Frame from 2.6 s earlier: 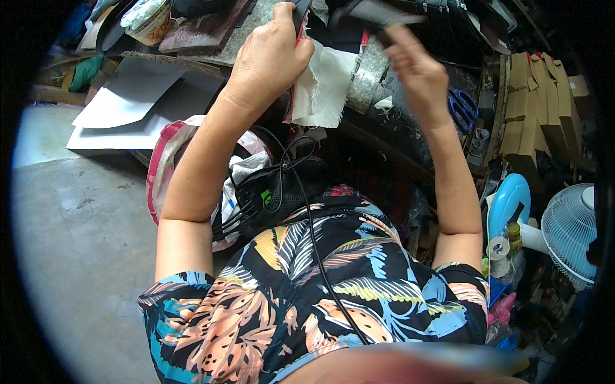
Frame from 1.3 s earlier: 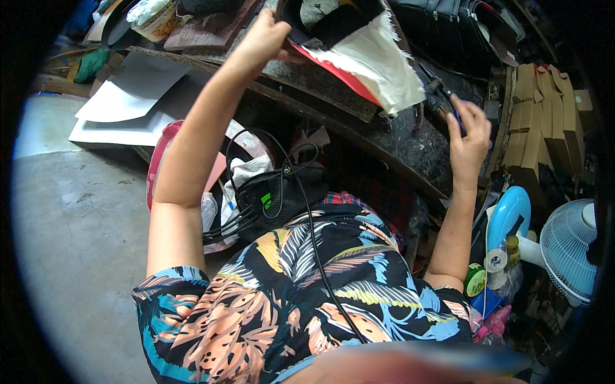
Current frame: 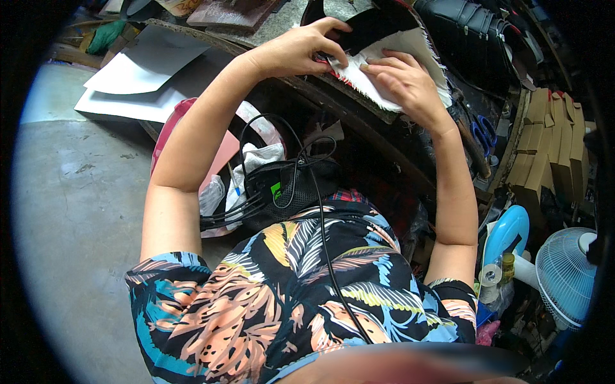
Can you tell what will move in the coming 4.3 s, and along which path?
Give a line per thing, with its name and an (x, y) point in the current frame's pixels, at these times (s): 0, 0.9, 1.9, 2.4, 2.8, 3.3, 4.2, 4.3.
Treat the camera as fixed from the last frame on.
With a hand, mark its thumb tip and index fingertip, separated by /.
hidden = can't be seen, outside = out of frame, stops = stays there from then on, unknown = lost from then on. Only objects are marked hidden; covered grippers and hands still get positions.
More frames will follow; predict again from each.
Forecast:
right hand: (376, 77)/(367, 67) (347, 92)/(351, 68) (348, 93)/(351, 69) (348, 94)/(350, 68) stops

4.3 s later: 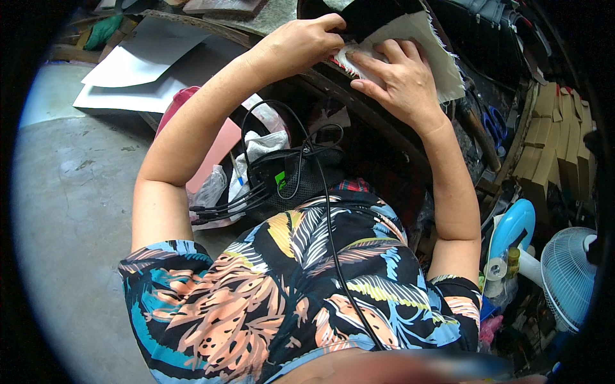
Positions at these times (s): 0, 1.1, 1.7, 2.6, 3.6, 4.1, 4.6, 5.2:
hammer with wooden handle: (479, 134) (479, 134) (479, 134) (479, 134) (479, 134) (479, 134) (473, 117) (508, 119)
left hand: (327, 52)/(338, 44) (328, 50)/(334, 40) (332, 35)/(334, 31) (331, 50)/(338, 43) (332, 46)/(338, 28) (327, 63)/(344, 53) (333, 66)/(350, 59) (336, 69)/(351, 59)
right hand: (355, 84)/(356, 58) (353, 82)/(358, 55) (343, 86)/(352, 57) (353, 63)/(353, 54) (352, 73)/(350, 56) (374, 62)/(375, 44) (462, 109)/(469, 98) (496, 132)/(502, 115)

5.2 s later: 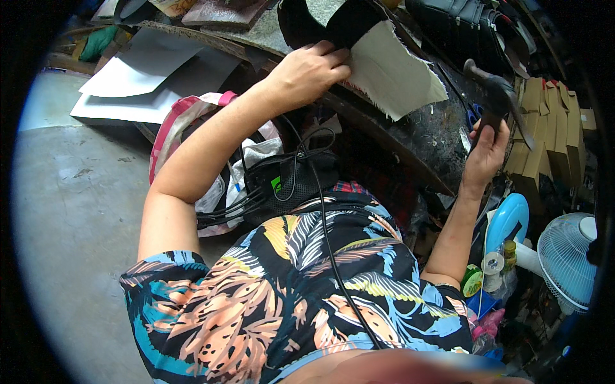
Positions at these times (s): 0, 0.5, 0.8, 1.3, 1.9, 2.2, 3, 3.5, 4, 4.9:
black shoe upper with white lining: (360, 46) (355, 42) (375, 41) (376, 31) (368, 47) (380, 37) (375, 49) (372, 41) (374, 41) (381, 63)
hammer with wooden handle: (492, 113) (397, 79) (440, 46) (395, 67) (440, 59) (411, 93) (466, 146) stops
blue-handled scissors: (469, 109) (469, 109) (469, 109) (469, 109) (469, 109) (469, 109) (471, 113) (482, 113) (400, 109) (497, 130)
left hand: (327, 77)/(341, 67) (291, 45)/(306, 40) (317, 57)/(327, 57) (318, 62)/(329, 60) (315, 63)/(326, 59) (330, 64)/(350, 53) (329, 72)/(344, 57) (334, 61)/(338, 57) (336, 52)/(337, 47) (349, 85)/(365, 77)
right hand: (482, 127)/(487, 110) (401, 89)/(406, 71) (417, 63)/(425, 37) (401, 72)/(408, 51) (423, 83)/(432, 54) (414, 106)/(417, 86) (481, 130)/(486, 116) (472, 141)/(475, 122) (402, 130)/(418, 110) (427, 85)/(422, 63)

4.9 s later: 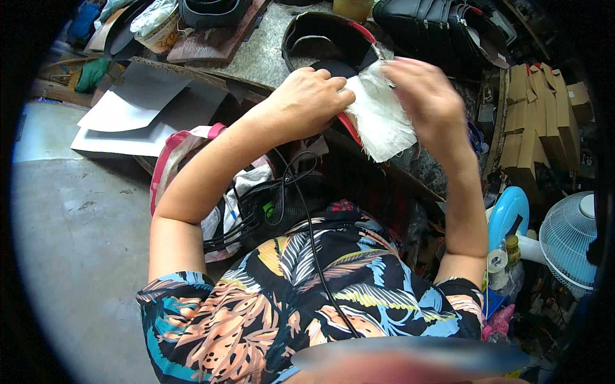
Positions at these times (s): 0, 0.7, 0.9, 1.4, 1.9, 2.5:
black shoe upper with white lining: (354, 82) (361, 96) (368, 81) (345, 93) (320, 94) (272, 76)
blue-handled scissors: (473, 132) (473, 132) (473, 132) (473, 132) (458, 123) (467, 116)
left hand: (326, 107)/(341, 97) (334, 109)/(360, 102) (332, 73)/(353, 57) (309, 67)/(317, 44) (290, 64)/(307, 45) (253, 46)/(275, 23)
right hand: (400, 96)/(392, 75) (408, 88)/(393, 73) (459, 121)/(414, 81) (388, 72)/(385, 56) (467, 134)/(474, 123) (463, 130)/(467, 115)

